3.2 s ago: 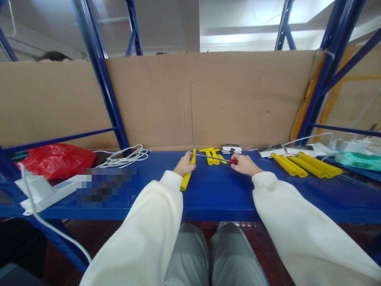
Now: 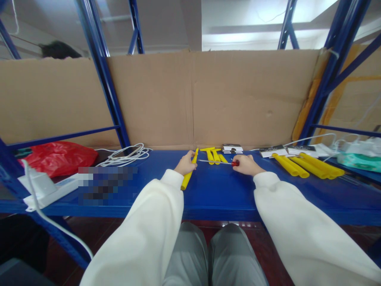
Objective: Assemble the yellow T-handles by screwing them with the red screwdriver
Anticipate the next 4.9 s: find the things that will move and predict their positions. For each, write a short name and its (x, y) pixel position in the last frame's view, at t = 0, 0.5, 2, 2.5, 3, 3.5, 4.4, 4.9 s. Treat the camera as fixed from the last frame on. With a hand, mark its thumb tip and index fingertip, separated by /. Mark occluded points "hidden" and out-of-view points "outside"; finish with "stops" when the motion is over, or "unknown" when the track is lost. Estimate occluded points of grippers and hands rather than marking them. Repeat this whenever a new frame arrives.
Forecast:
yellow T-handle scraper: (190, 171) (191, 170) (193, 170) (193, 170) (192, 171) (191, 170) (192, 165) (229, 160)
left hand: (195, 165)/(197, 156) (195, 166)/(197, 156) (197, 166)/(200, 156) (198, 167)/(201, 157) (197, 165)/(198, 155) (196, 166)/(198, 156) (200, 158)/(198, 148) (233, 152)/(234, 150)
right hand: (234, 166)/(233, 166) (232, 169)/(229, 168) (202, 154)/(199, 156) (203, 154)/(201, 158) (210, 149)/(209, 152) (243, 159)/(240, 161) (241, 156)/(239, 158) (245, 153)/(242, 153)

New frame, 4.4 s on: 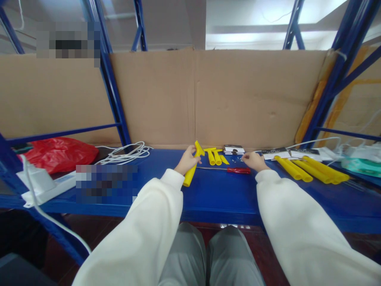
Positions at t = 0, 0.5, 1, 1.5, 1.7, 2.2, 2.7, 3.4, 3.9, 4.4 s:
yellow T-handle scraper: (193, 165) (230, 161) (231, 161) (202, 145) (198, 155) (201, 161) stops
thin metal blade: hidden hidden hidden (210, 139) (208, 150) (214, 156) stops
left hand: (200, 159)/(200, 148) (234, 154)/(235, 151) (235, 154)/(236, 151) (200, 151)/(212, 141) (196, 161)/(209, 154) (198, 164)/(213, 159) stops
right hand: (243, 158)/(240, 160) (247, 154)/(243, 155) (246, 155)/(242, 155) (233, 162)/(227, 165) (231, 162)/(226, 165) (234, 161)/(228, 165) (235, 158)/(228, 158) unknown

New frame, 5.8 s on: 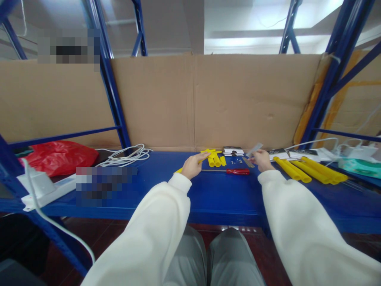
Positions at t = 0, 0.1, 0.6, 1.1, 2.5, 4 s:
thin metal blade: (254, 150) (253, 155) (249, 160) stops
left hand: (200, 162)/(211, 154) (200, 162)/(211, 154) (200, 163)/(212, 154) (200, 163)/(212, 154) (201, 167)/(216, 162) (202, 168)/(221, 161)
right hand: (249, 152)/(248, 150) (249, 154)/(249, 153) (249, 160)/(248, 160) (246, 159)/(248, 162) (244, 162)/(248, 162) (224, 157)/(216, 153)

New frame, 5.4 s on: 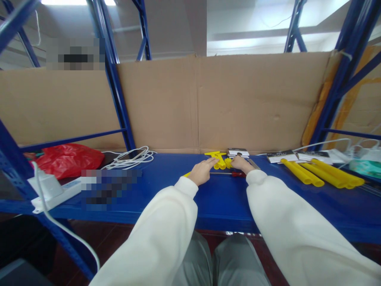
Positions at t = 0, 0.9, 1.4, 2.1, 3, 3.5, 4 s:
yellow T-handle scraper: (206, 166) (206, 166) (207, 165) (222, 154) (208, 158) stops
left hand: (206, 169)/(218, 160) (207, 170)/(219, 162) (207, 166)/(216, 156) (212, 165)/(217, 154) (212, 164)/(211, 159) (201, 158)/(204, 152) (201, 161)/(206, 156)

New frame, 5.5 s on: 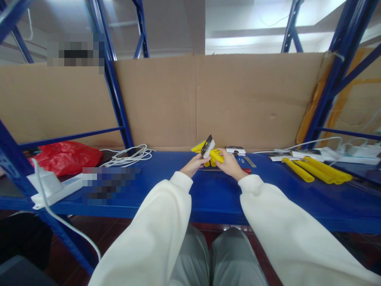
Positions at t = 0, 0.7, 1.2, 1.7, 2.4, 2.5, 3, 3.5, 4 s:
yellow T-handle scraper: (211, 153) (207, 157) (199, 152) (193, 151) (192, 152) (192, 152) (191, 152) (187, 153) (189, 155)
black and white card sleeve: (208, 146) (204, 149) (206, 151) (205, 152) (206, 151) (206, 151) (206, 150) (209, 154) (233, 151)
left hand: (211, 158)/(212, 153) (201, 145)/(203, 150) (187, 142)/(198, 145) (194, 145)/(194, 146) (202, 150)/(195, 146) (202, 150)/(196, 146) (200, 153)/(194, 146) (190, 150)/(186, 146) (193, 153)/(183, 146)
right hand: (216, 161)/(214, 149) (213, 152)/(215, 155) (214, 151)/(215, 156) (213, 153)/(213, 157) (213, 153)/(214, 157) (213, 153)/(214, 156) (212, 154)/(214, 157) (215, 151)/(217, 153) (235, 147)/(239, 147)

